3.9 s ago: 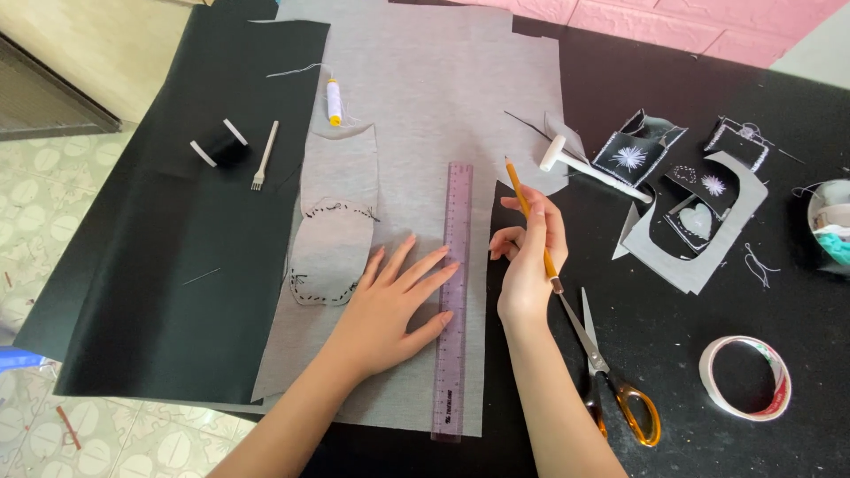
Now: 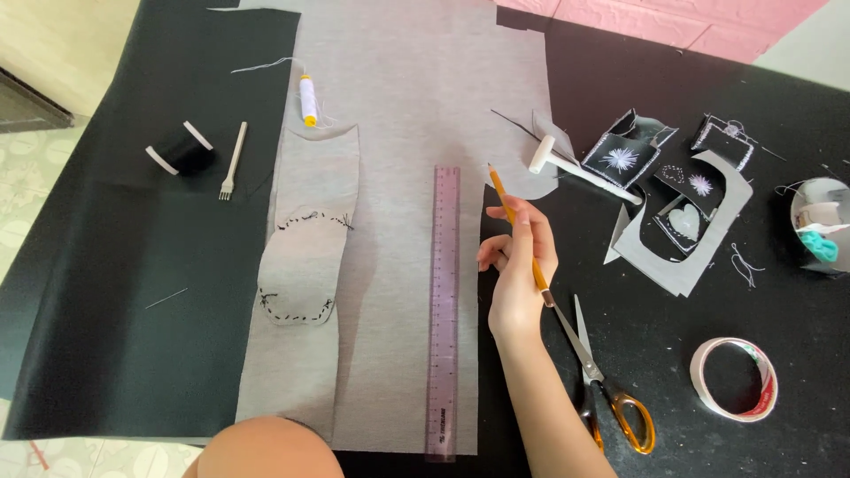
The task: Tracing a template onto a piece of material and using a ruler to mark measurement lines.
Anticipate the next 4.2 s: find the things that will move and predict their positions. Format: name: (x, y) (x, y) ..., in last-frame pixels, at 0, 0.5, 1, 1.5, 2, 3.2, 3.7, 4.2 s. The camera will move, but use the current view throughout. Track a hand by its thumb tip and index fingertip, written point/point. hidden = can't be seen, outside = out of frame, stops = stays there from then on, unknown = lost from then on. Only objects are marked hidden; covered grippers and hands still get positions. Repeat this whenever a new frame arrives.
yellow pencil: (521, 235) (520, 237) (529, 233) (544, 229) (541, 230) stops
right hand: (527, 215)/(503, 202) (526, 216)/(501, 203) (535, 213)/(509, 200) (554, 212)/(533, 200) (550, 211)/(528, 199) stops

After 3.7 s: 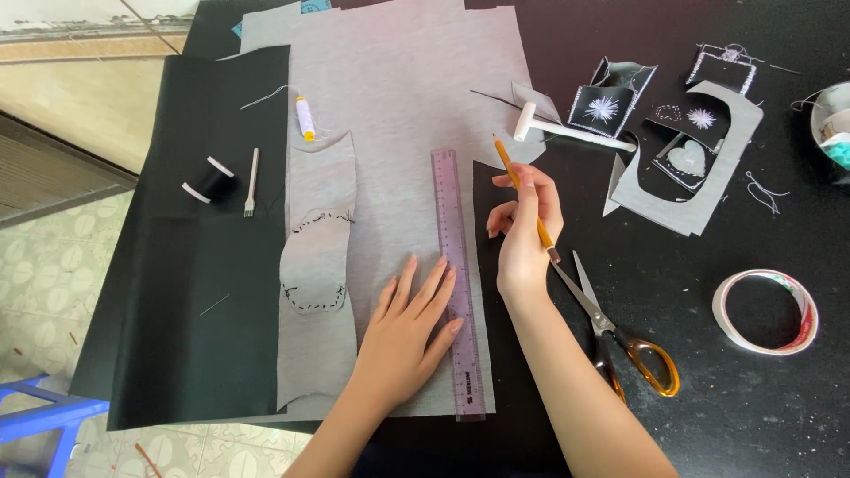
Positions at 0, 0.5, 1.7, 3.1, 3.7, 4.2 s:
yellow pencil: (526, 198) (528, 198) (527, 195) (505, 207) (503, 204) (511, 204)
right hand: (529, 179)/(508, 173) (531, 177)/(510, 171) (530, 177)/(509, 170) (493, 195)/(490, 188) (490, 196)/(488, 187) (498, 194)/(494, 183)

